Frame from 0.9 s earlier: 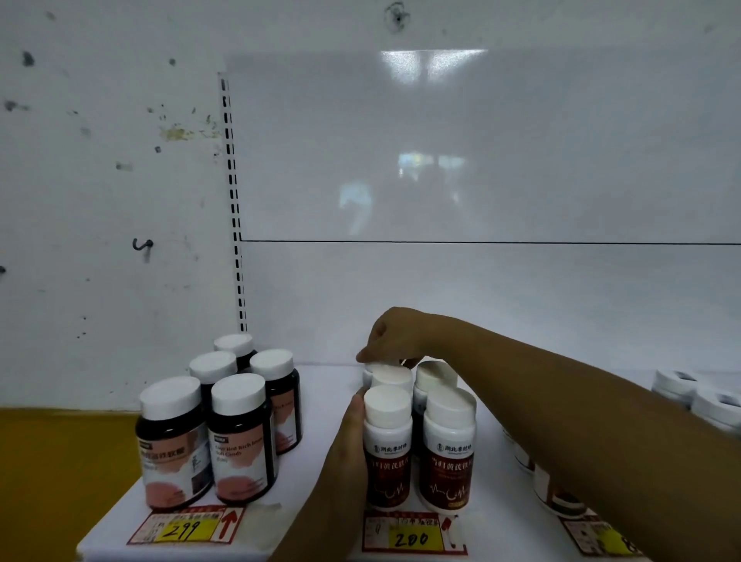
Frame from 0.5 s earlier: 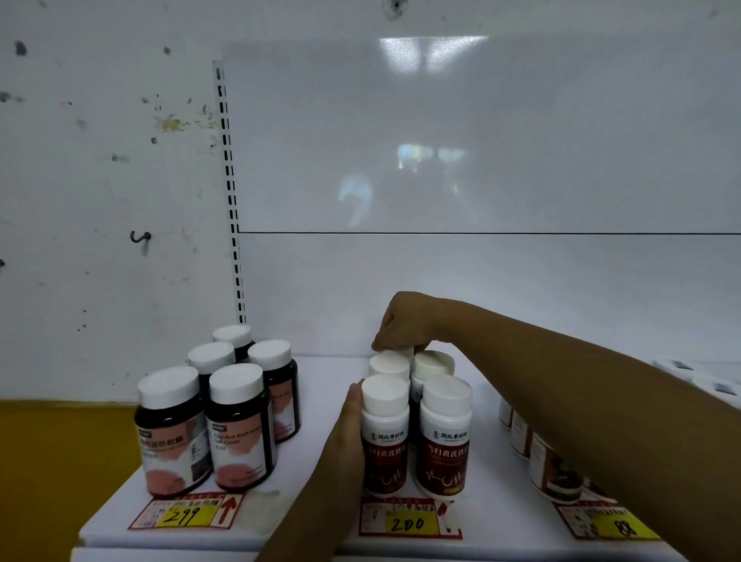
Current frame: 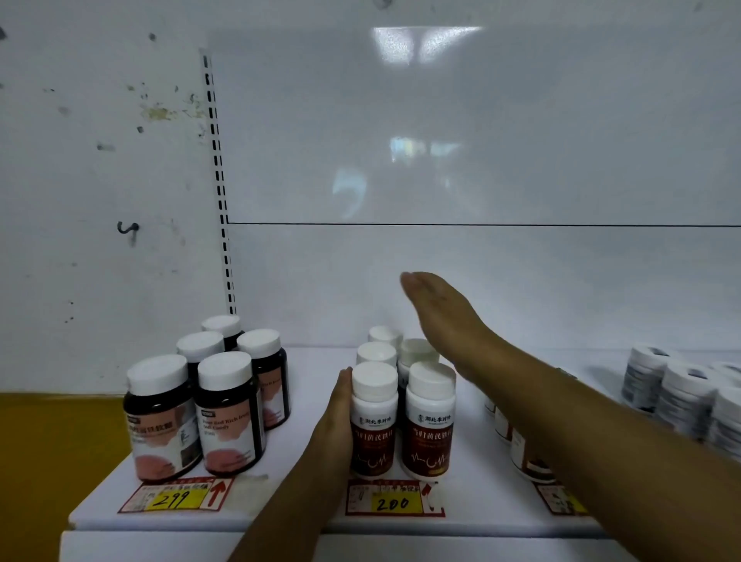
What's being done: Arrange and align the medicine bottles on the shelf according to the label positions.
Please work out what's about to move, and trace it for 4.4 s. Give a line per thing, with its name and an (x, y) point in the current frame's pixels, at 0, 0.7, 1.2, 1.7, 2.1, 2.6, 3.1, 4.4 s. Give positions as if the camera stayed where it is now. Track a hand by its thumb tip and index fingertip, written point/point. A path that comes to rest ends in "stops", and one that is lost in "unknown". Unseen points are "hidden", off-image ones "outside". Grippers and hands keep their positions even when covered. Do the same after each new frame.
dark bottle with pink label: (229, 415) (229, 415) (229, 415) (229, 415) (229, 415) (238, 414) (240, 415) (269, 418)
dark bottle with pink label: (204, 379) (204, 379) (204, 379) (204, 379) (204, 379) (191, 379) (180, 379) (212, 379)
dark bottle with pink label: (264, 380) (264, 380) (264, 380) (264, 380) (264, 380) (257, 378) (247, 379) (260, 376)
left hand: (343, 374)/(381, 397) (343, 376)/(379, 398) (342, 373)/(366, 372) (289, 380)/(308, 351) (105, 334)/(150, 303) (155, 366)/(198, 373) (154, 364)/(196, 368) (88, 325)/(143, 327)
right hand: (403, 270)/(406, 268) (457, 358)/(410, 362) (466, 351)/(446, 345) (411, 341)/(381, 295) (272, 348)/(278, 319) (271, 350)/(238, 355) (255, 362)/(228, 364) (212, 317)/(229, 335)

